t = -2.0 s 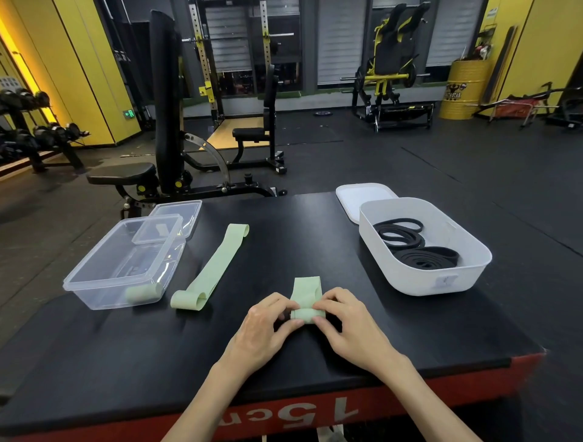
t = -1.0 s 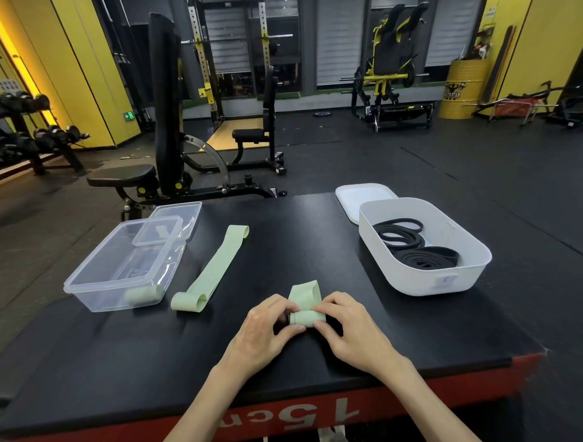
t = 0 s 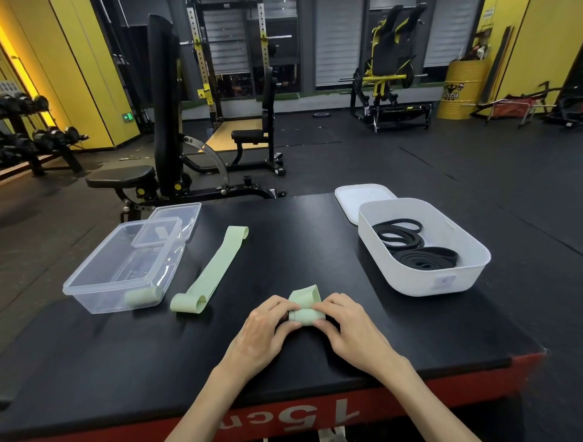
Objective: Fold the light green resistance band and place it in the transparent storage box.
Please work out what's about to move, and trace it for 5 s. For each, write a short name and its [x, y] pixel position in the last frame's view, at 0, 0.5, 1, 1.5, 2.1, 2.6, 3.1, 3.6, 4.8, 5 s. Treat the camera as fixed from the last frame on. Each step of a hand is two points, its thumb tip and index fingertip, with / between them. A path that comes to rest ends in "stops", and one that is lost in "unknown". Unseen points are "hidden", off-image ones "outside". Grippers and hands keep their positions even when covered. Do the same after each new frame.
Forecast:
light green resistance band: [306, 309] [308, 313] [307, 309] [307, 307] [307, 303] [309, 299] [311, 301] [311, 301] [133, 245] [121, 262]
left hand: [300, 318]/[300, 308] [301, 314]/[303, 311] [305, 317]/[300, 307] [300, 315]/[299, 302] [299, 301]/[301, 295] [296, 290]/[302, 290] [309, 292]/[316, 290] [308, 295]/[311, 293] [126, 241]/[129, 249] [114, 257]/[120, 260]
right hand: [314, 319]/[310, 308] [311, 325]/[311, 310] [311, 319]/[311, 303] [316, 314]/[314, 298] [317, 306]/[315, 283] [316, 295]/[309, 297] [320, 299]/[307, 292] [314, 307]/[310, 296] [187, 262]/[194, 265] [189, 265]/[192, 270]

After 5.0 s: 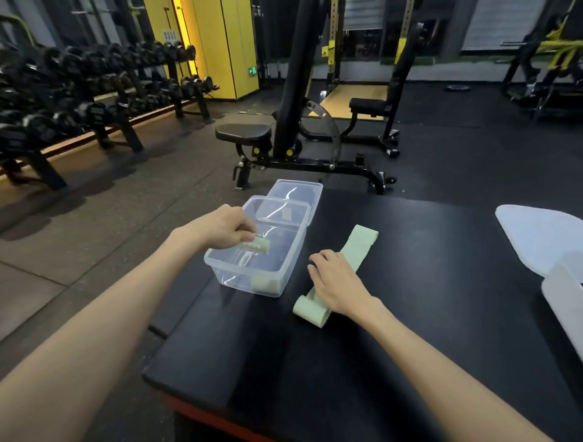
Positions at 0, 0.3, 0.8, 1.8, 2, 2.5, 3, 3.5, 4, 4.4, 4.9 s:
light green resistance band: [255, 244] [245, 261] [238, 277] stops
light green resistance band: [346, 262] [346, 262] [346, 262] [346, 262] [346, 262] [338, 274] [338, 274] [339, 279] [378, 285] [425, 262] [484, 281]
left hand: [249, 237]/[252, 240] [242, 253]/[243, 255] [239, 264]/[246, 267] [235, 256]/[243, 267] [240, 259]/[248, 268] [319, 261]/[334, 261] [325, 299]/[326, 295] [325, 311]/[326, 281] [385, 279]/[392, 263] [443, 213]/[439, 193] [562, 177]/[581, 141]
right hand: [315, 264]/[315, 268] [318, 269]/[314, 269] [321, 270]/[317, 272] [320, 266]/[314, 266] [328, 262]/[319, 261] [340, 284]/[330, 278] [364, 247]/[373, 240] [347, 257]/[349, 251] [397, 288]/[382, 288] [477, 226]/[464, 207] [569, 205]/[566, 166]

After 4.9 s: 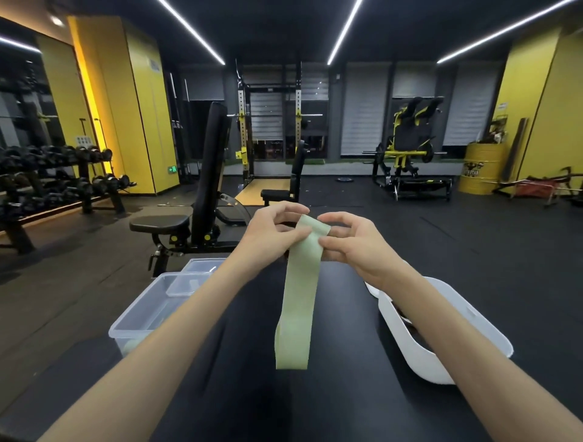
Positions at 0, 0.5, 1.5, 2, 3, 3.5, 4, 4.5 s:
light green resistance band: [301, 292] [316, 298] [327, 276] [319, 255] [331, 283] [324, 283] [307, 293] [318, 311]
left hand: [308, 229]/[310, 213] [321, 250]/[308, 239] [320, 248]/[302, 233] [324, 318]/[310, 311] [320, 339]/[332, 346] [310, 342]/[312, 336] [308, 355]/[318, 350] [308, 365]/[317, 354]
right hand: [320, 242]/[317, 224] [321, 246]/[312, 227] [330, 215]/[324, 212] [330, 197]/[326, 194] [333, 213]/[332, 213] [338, 213]/[335, 212] [318, 233]/[324, 234] [329, 252]/[327, 243]

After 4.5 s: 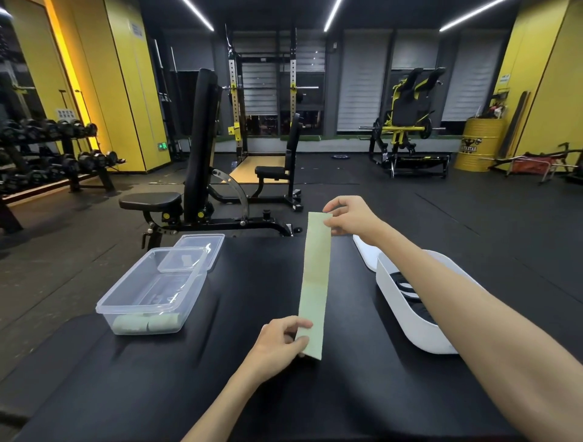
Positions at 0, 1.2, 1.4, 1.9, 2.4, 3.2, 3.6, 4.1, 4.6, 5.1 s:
light green resistance band: [315, 284] [315, 319] [315, 321] [313, 315] [312, 316] stops
left hand: [305, 338]/[314, 328] [319, 355]/[321, 325] [320, 356]/[321, 327] [314, 354]/[316, 336] [309, 360]/[308, 365] [309, 369]/[309, 370] [310, 370]/[309, 374] [309, 369]/[311, 371] [313, 373]/[315, 372] [312, 364]/[311, 369]
right hand: [327, 224]/[325, 214] [305, 278]/[307, 270] [305, 278]/[306, 272] [321, 335]/[318, 338] [318, 365]/[316, 368] [319, 376]/[317, 375] [326, 371]/[322, 373] [326, 368]/[320, 371] [322, 376]/[316, 373] [332, 368]/[327, 372]

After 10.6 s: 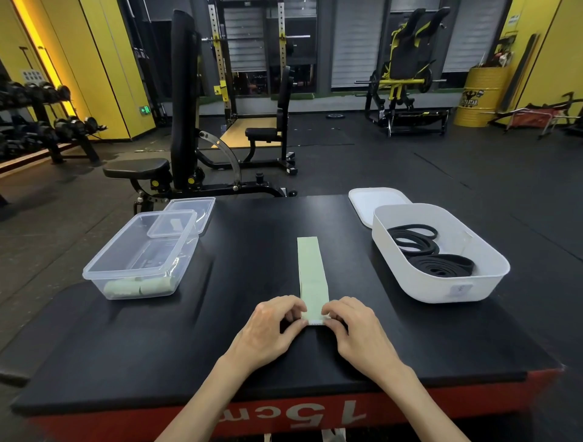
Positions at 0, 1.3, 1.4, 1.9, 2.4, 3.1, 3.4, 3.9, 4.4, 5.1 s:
right hand: [327, 321]/[322, 319] [326, 321]/[320, 320] [325, 319]/[320, 319] [326, 321]/[319, 315] [327, 324]/[320, 318] [323, 324]/[319, 317] [326, 320]/[318, 314] [326, 318]/[318, 308] [328, 322]/[323, 317] [326, 323]/[319, 314]

